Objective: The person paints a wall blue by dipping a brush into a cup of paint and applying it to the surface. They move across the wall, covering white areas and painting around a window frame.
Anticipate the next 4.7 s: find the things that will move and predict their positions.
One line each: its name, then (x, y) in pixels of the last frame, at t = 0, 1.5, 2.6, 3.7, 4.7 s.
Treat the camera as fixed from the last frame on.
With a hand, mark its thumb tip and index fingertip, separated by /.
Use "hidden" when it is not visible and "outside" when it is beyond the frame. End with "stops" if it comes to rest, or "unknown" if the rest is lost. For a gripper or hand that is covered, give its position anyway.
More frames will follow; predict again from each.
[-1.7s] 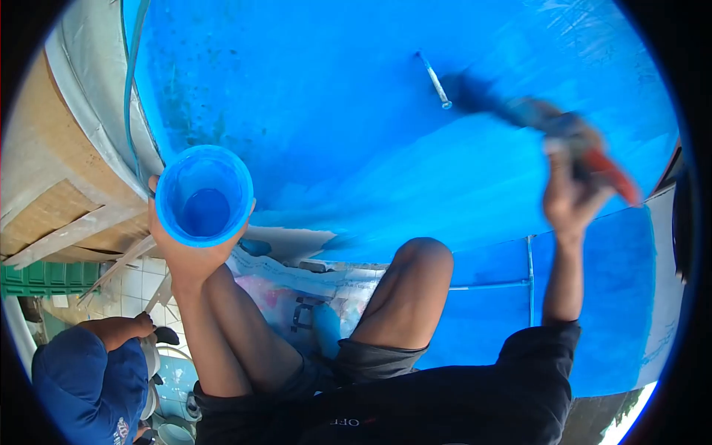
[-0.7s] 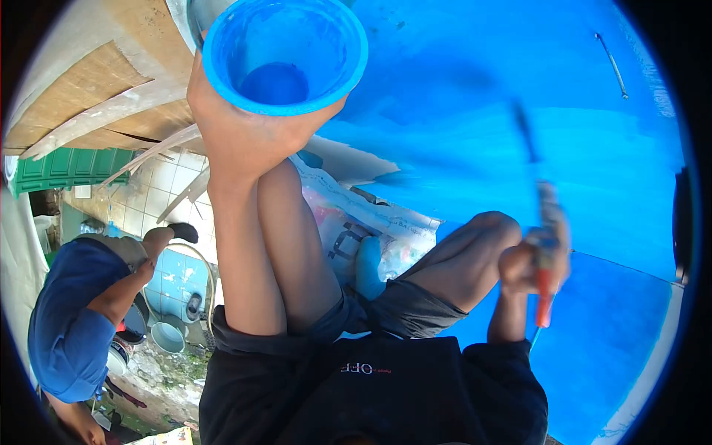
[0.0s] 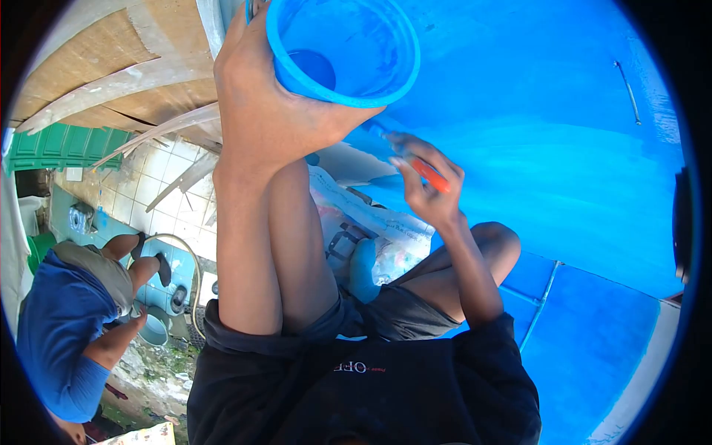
blue plastic paint cup: (343, 47) (275, 53) (318, 59) (291, 76) (261, 54)
paintbrush with orange-tipped handle: (403, 154) (587, 165) (556, 218) (655, 205) hidden
left hand: (378, 86)/(342, 3) (345, 95)/(277, 9) (371, 83)/(307, 18) (340, 101)/(286, 30) (327, 55)/(226, 23)
right hand: (405, 158)/(405, 149) (558, 185)/(573, 184) (552, 228)/(559, 227) (654, 216)/(658, 219) unknown

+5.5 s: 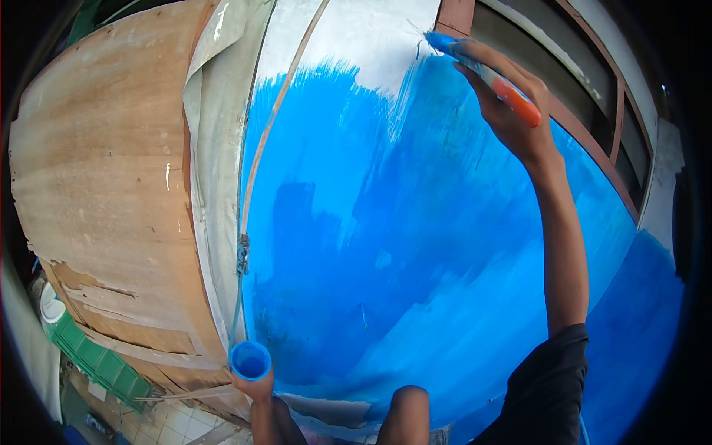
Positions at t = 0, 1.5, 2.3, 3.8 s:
blue plastic paint cup: (250, 362) (227, 354) (175, 355) (39, 319)
paintbrush with orange-tipped handle: (482, 70) (410, 155) (406, 367) (379, 384)
long spliced cable: (244, 239) (223, 241) (159, 219) (142, 383)
left hand: (268, 358)/(235, 351) (243, 348)/(216, 349) (195, 355)/(174, 346) (27, 293)/(25, 289)
right hand: (470, 77)/(456, 48) (412, 161)/(388, 142) (401, 372)/(404, 366) (371, 387)/(375, 381)

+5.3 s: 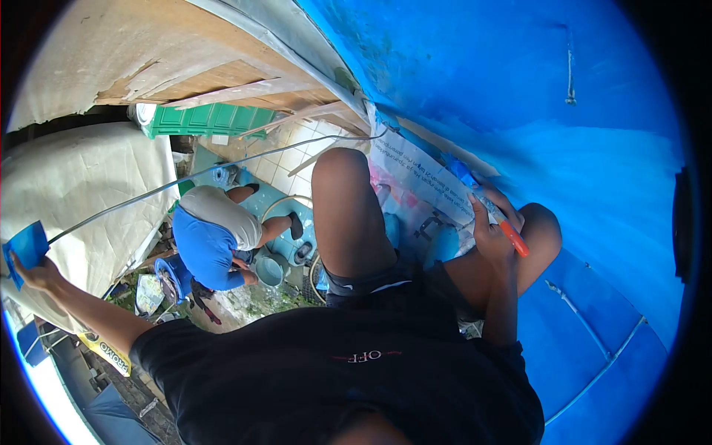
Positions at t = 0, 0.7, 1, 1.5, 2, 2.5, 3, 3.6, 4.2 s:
blue plastic paint cup: (26, 249) (107, 257) (114, 290) (165, 264) (208, 215) (267, 196) (214, 161) outside hidden
paintbrush with orange-tipped handle: (484, 201) (488, 191) (483, 188) (476, 179) (503, 206) (545, 238) (563, 220) hidden hidden
long spliced cable: (167, 187) (14, 212) hidden hidden hidden hidden hidden hidden hidden
left hand: (16, 257)/(16, 245) (101, 271)/(88, 242) (115, 297)/(86, 259) (188, 288)/(141, 224) (256, 233)/(213, 188) (331, 248)/(271, 133) (325, 269)/(259, 76) unknown
right hand: (473, 198)/(478, 191) (479, 191)/(484, 185) (475, 187)/(479, 181) (467, 177)/(472, 173) (492, 207)/(500, 205) (528, 232)/(539, 231) (548, 210)/(555, 209) unknown

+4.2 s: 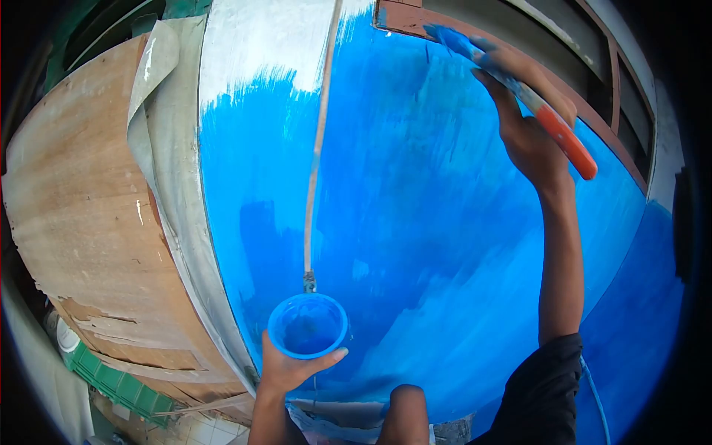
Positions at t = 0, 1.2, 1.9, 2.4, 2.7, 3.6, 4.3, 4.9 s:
blue plastic paint cup: (308, 326) (192, 353) (193, 359) (196, 364) (195, 365) (193, 366) (199, 363) (191, 369)
paintbrush with orange-tipped handle: (510, 85) (410, 98) (501, 42) (479, 67) (459, 216) (561, 127) (531, 250) (524, 257)
long spliced cable: (308, 273) (188, 287) (181, 291) (174, 293) (170, 295) (146, 293) (151, 291) (134, 297)
left hand: (344, 355)/(325, 317) (221, 368)/(188, 334) (224, 377)/(182, 337) (223, 380)/(175, 342) (215, 380)/(179, 345) (208, 376)/(178, 343) (209, 371)/(179, 336) (197, 374)/(166, 340)
right hand: (485, 76)/(488, 56) (416, 89)/(394, 74) (482, 48)/(481, 35) (467, 78)/(463, 65) (463, 211)/(452, 205) (539, 130)/(541, 117) (529, 231)/(528, 223) (521, 253)/(517, 244)

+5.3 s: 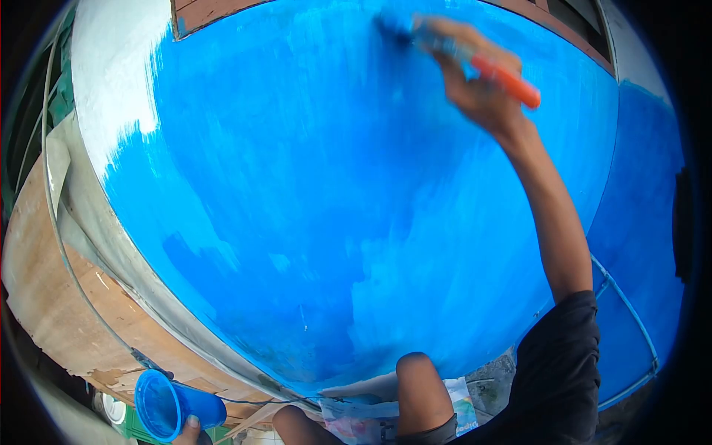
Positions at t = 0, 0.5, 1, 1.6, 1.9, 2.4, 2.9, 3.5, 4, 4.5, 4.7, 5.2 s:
blue plastic paint cup: (176, 407) (185, 406) (244, 386) (149, 38) outside hidden outside hidden hidden hidden hidden hidden
paintbrush with orange-tipped handle: (456, 53) (459, 296) (410, 272) (441, 153) (441, 78) outside outside outside (519, 218) (378, 270) (342, 192) hidden
long spliced cable: (140, 356) (151, 350) (154, 173) outside outside outside outside hidden hidden hidden hidden hidden
left hand: (179, 415)/(157, 391) (226, 421)/(177, 383) (272, 410)/(231, 363) (129, 15)/(165, 42) outside/(132, 12) unknown
right hand: (432, 49)/(422, 31) (449, 299)/(451, 296) (397, 275)/(398, 270) (421, 187)/(414, 176) (431, 97)/(425, 92) outside outside outside (524, 199)/(524, 215) (421, 203)/(393, 252) (424, 113)/(380, 185) unknown

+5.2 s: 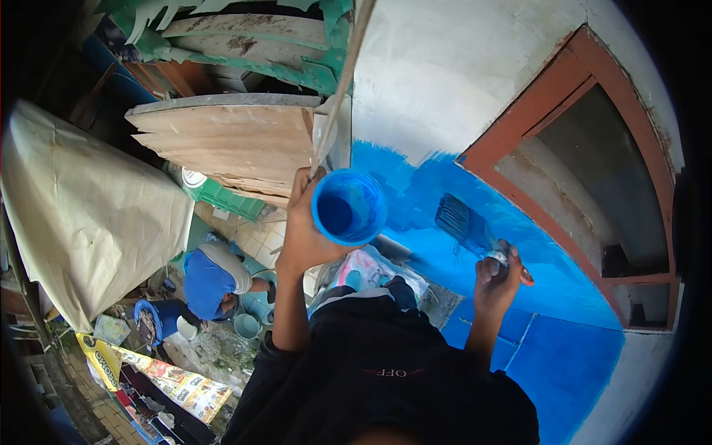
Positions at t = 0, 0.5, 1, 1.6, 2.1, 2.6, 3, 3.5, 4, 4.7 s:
blue plastic paint cup: (348, 207) (382, 220) (385, 232) (398, 239) (401, 237) (393, 232) (373, 218) (361, 214) (357, 198) (296, 185)
paintbrush with orange-tipped handle: (482, 241) (487, 229) (468, 223) (447, 234) (455, 236) (431, 237) (455, 231) (485, 230) (521, 237) (535, 220)
long spliced cable: (345, 80) outside outside outside (518, 10) (496, 19) (431, 13) outside outside (272, 4)
left hand: (368, 231)/(348, 185) (393, 253)/(371, 189) (402, 265)/(377, 198) (410, 277)/(389, 206) (408, 275)/(391, 207) (399, 262)/(393, 202) (392, 247)/(385, 195) (385, 247)/(367, 179) (377, 226)/(357, 163) (330, 208)/(286, 166)
right hand: (517, 248)/(499, 242) (487, 209)/(480, 211) (464, 207)/(475, 215) (429, 223)/(445, 234) (449, 219)/(449, 231) (420, 228)/(420, 233) (481, 228)/(470, 222) (523, 234)/(490, 225) (539, 263)/(526, 256) (559, 250)/(549, 237)

